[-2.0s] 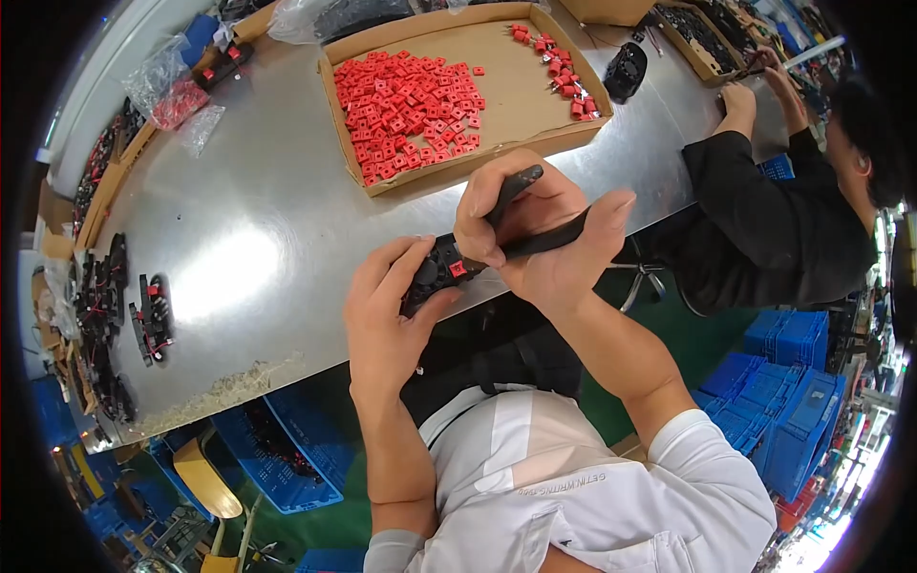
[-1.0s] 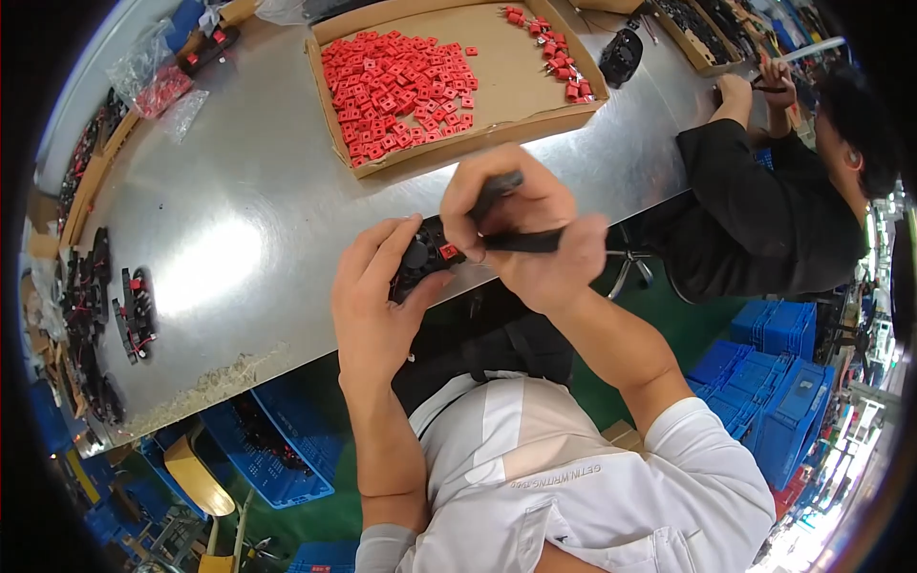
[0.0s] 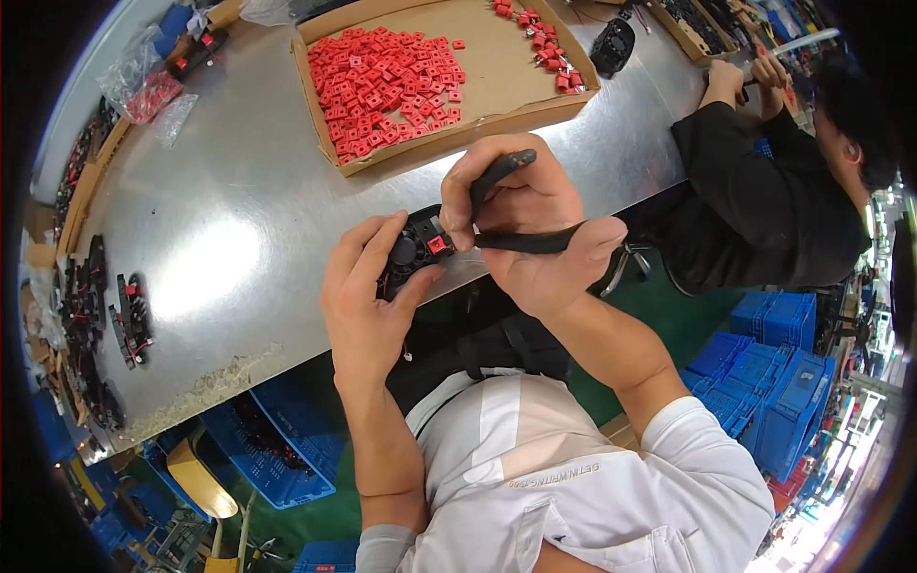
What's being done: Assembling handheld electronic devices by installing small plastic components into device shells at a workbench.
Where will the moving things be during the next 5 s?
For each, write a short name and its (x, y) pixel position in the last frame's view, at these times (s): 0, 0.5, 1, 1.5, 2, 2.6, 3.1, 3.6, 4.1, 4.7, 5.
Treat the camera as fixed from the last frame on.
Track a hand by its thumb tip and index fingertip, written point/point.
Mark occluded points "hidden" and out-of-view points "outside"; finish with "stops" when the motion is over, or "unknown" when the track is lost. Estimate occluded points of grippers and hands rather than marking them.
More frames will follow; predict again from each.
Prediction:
black device shell with fan and red insert: (415, 249) (413, 249) (412, 251) (411, 250) (408, 251) (399, 240) (426, 209) (419, 251) (418, 255) (421, 237) (416, 248)
black-handled cutting pliers: (497, 223) (484, 228) (479, 236) (473, 224) (457, 232) (450, 334) (572, 117) (489, 209) (469, 238) (499, 212) (501, 210)
left hand: (431, 274)/(401, 217) (430, 274)/(400, 218) (429, 275)/(400, 217) (425, 274)/(397, 217) (414, 273)/(395, 220) (397, 279)/(395, 203) (433, 252)/(417, 176) (432, 276)/(398, 214) (433, 277)/(397, 221) (398, 253)/(393, 221) (429, 272)/(393, 223)
right hand: (644, 238)/(449, 169) (612, 253)/(441, 175) (597, 280)/(433, 180) (608, 245)/(433, 163) (570, 266)/(420, 181) (503, 458)/(386, 365) (740, 129)/(541, 65) (658, 206)/(432, 139) (596, 263)/(426, 157) (665, 157)/(473, 129) (697, 183)/(491, 118)

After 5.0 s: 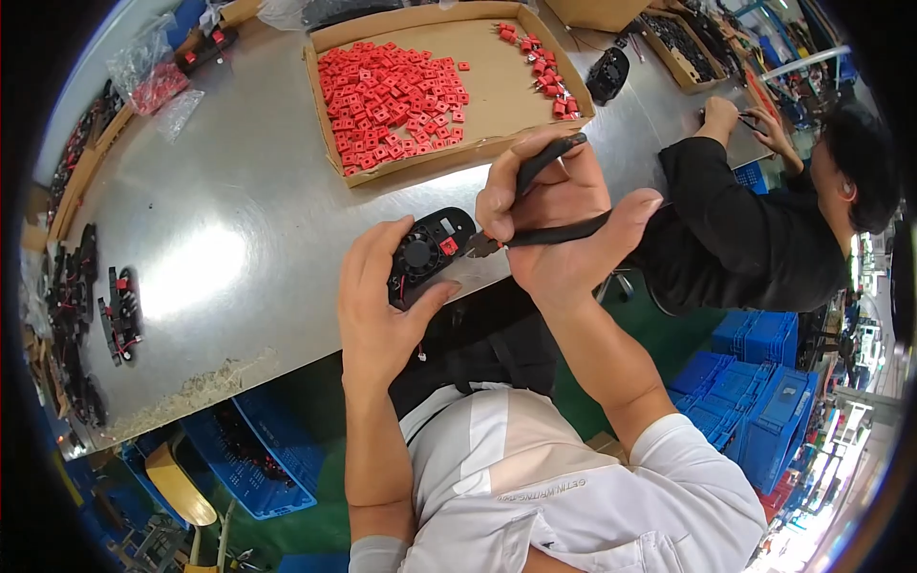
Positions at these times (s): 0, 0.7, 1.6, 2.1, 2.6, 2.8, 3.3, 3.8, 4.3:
black device shell with fan and red insert: (430, 254) (426, 259) (439, 237) (456, 272) (428, 297) (441, 289) (451, 276) (463, 268) (444, 240)
black-handled cutting pliers: (526, 219) (468, 229) (389, 325) hidden hidden hidden hidden hidden (478, 288)
left hand: (440, 277)/(410, 229) (431, 282)/(408, 227) (428, 281)/(411, 231) (464, 291)/(427, 250) (442, 317)/(397, 279) (453, 308)/(410, 271) (462, 296)/(423, 258) (475, 289)/(435, 238) (441, 280)/(421, 218)
right hand: (688, 202)/(520, 139) (580, 235)/(435, 164) (354, 379)/(360, 301) outside/(332, 534) outside/(339, 562) outside/(340, 563) outside/(352, 570) outside (495, 294)/(433, 262)

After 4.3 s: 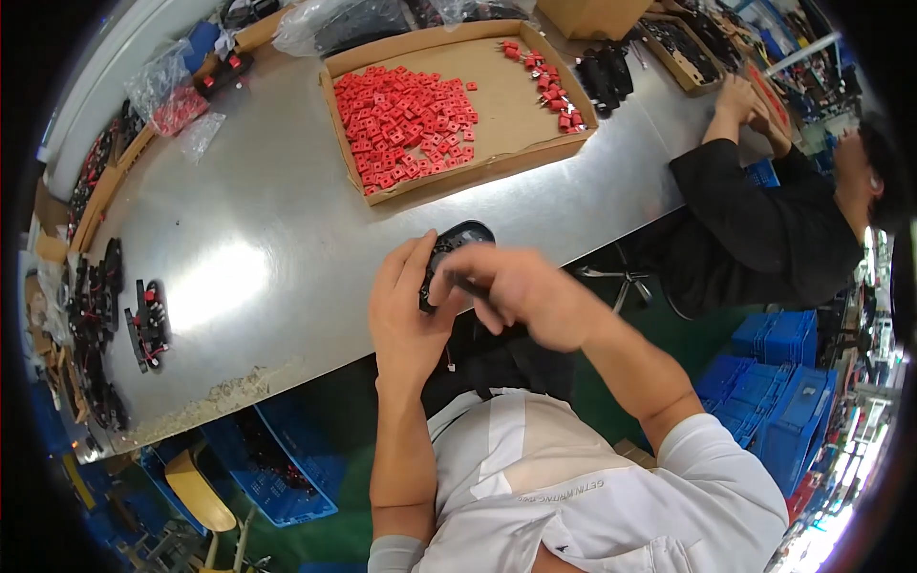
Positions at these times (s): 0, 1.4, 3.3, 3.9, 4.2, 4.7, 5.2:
black device shell with fan and red insert: (453, 255) (450, 269) (509, 220) (475, 259) (472, 262) (470, 261) (464, 257)
black-handled cutting pliers: (476, 292) (480, 237) (572, 269) (562, 219) (539, 222) (529, 225) (505, 224)
left hand: (452, 290)/(432, 236) (460, 287)/(437, 241) (512, 256)/(519, 202) (483, 282)/(459, 228) (479, 284)/(459, 232) (477, 282)/(457, 230) (470, 275)/(450, 228)
right hand: (484, 296)/(441, 274) (573, 221)/(448, 181) (623, 324)/(544, 325) (674, 182)/(539, 152) (635, 196)/(508, 160) (615, 205)/(485, 173) (585, 209)/(464, 169)

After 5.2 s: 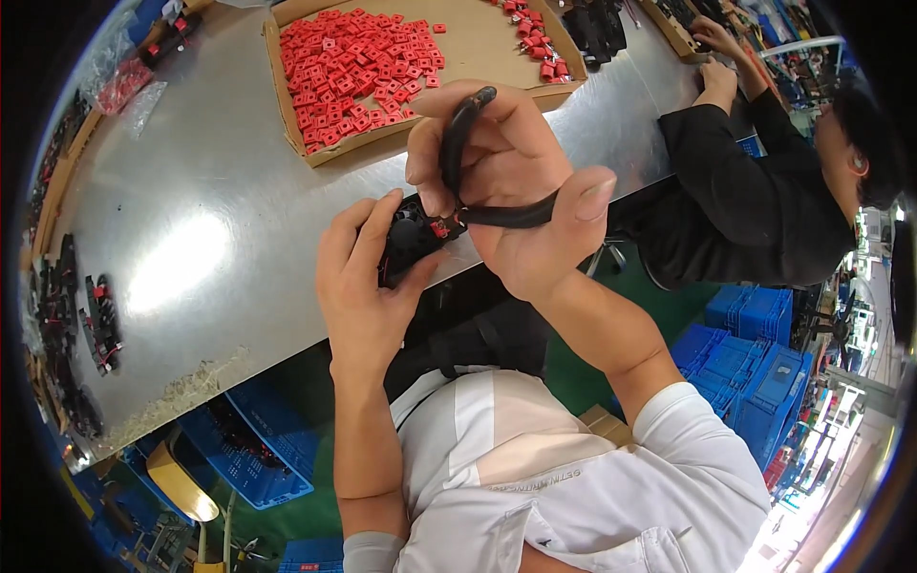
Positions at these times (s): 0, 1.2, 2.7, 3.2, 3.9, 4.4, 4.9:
black device shell with fan and red insert: (418, 236) (481, 175) (497, 200) (500, 206) (502, 196) (361, 315) (136, 350)
black-handled cutting pliers: (476, 196) (622, 164) (550, 164) (539, 166) (674, 146) (572, 210) (551, 128)
left hand: (427, 259)/(396, 197) (465, 228)/(436, 158) (484, 240)/(445, 175) (482, 236)/(447, 183) (479, 242)/(442, 175) (394, 337)/(334, 260) (166, 374)/(115, 327)
right hand: (646, 182)/(410, 107) (758, 200)/(650, 87) (643, 111)/(584, 92) (637, 107)/(584, 103) (777, 125)/(709, 71) (540, 228)/(523, 123) (534, 205)/(499, 136)

